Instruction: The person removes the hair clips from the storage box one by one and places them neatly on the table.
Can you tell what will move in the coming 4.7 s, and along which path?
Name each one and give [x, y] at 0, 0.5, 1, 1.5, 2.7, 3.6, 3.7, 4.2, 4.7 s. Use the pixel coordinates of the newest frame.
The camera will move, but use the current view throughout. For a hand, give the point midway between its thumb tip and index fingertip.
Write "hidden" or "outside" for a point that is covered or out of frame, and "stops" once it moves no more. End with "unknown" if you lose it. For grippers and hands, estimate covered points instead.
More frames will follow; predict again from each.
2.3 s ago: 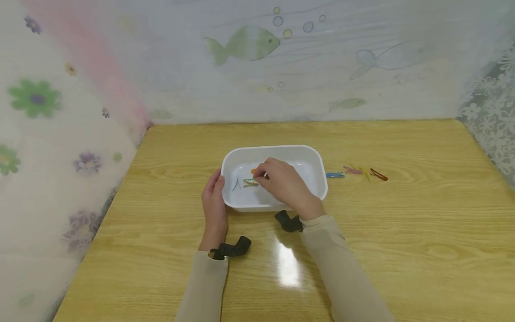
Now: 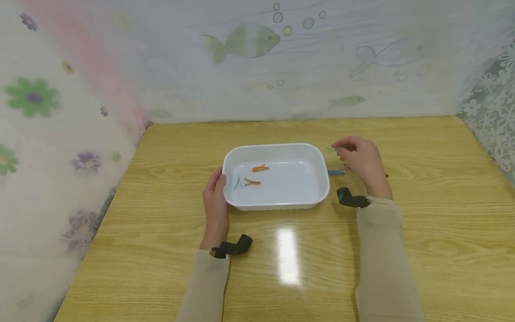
green hair clip: [332, 149] [332, 158] [333, 160] [332, 162] stops
right hand: [332, 147] [332, 154] [334, 158] [333, 160] [331, 139] [279, 151] [273, 152] [260, 163] [258, 171]

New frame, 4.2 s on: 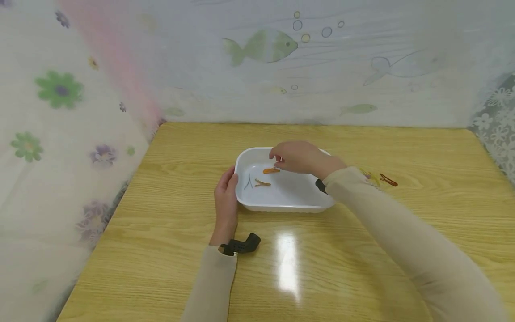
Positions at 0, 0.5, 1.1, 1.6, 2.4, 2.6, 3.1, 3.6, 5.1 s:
orange hair clip: [271, 170] [270, 170] [265, 174] [266, 176] [276, 161] [280, 157] [291, 157] [307, 168] [353, 172]
right hand: [271, 164] [269, 172] [265, 174] [268, 175] [276, 163] [280, 159] [287, 159] [301, 164] [348, 162]

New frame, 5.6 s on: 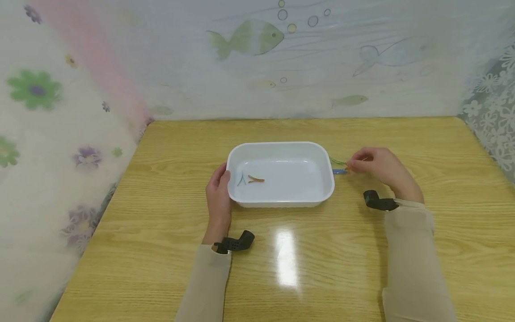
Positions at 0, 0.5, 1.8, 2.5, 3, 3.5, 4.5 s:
right hand: [346, 163] [355, 166] [355, 171] [361, 165] [360, 153] [344, 149] [284, 153]

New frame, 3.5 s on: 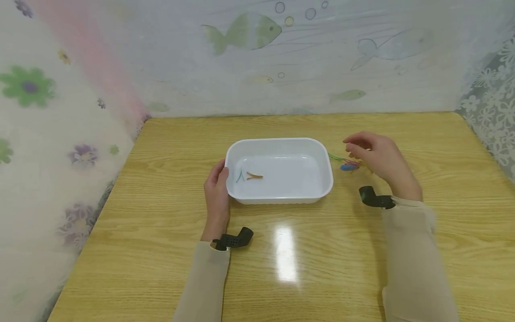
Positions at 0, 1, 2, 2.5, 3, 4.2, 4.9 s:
yellow hair clip: [255, 175] [255, 175] [252, 177] [253, 174] [255, 172] [266, 173] [286, 160]
right hand: [342, 145] [282, 150] [258, 176] [260, 175] [262, 170] [269, 167] [289, 156]

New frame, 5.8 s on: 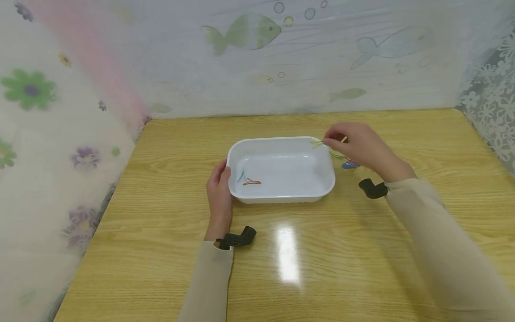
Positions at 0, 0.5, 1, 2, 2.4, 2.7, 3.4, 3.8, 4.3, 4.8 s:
yellow hair clip: [317, 144] [338, 151] [352, 157] [360, 167] [361, 167] [362, 167] [361, 167] hidden hidden hidden
blue hair clip: [350, 165] [350, 165] [350, 165] [361, 172] [361, 173] [361, 173] [361, 173] [357, 173] [356, 179] [356, 179]
right hand: [322, 143] [341, 148] [354, 155] [363, 165] [364, 165] [365, 163] [361, 163] [353, 167] [344, 164] [332, 158]

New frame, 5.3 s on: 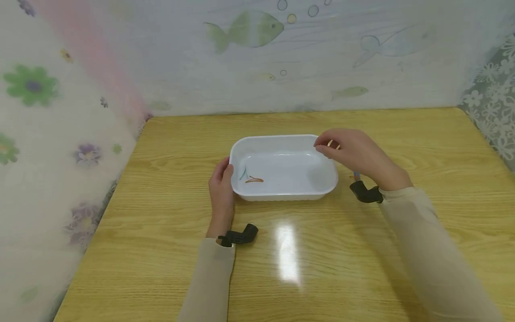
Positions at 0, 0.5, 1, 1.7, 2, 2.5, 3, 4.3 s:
brown hair clip: [254, 180] [254, 180] [254, 180] [254, 180] [252, 181] [254, 179] [258, 171] [281, 159]
right hand: [314, 149] [295, 153] [274, 164] [255, 176] [253, 177] [253, 177] [260, 168] [286, 156]

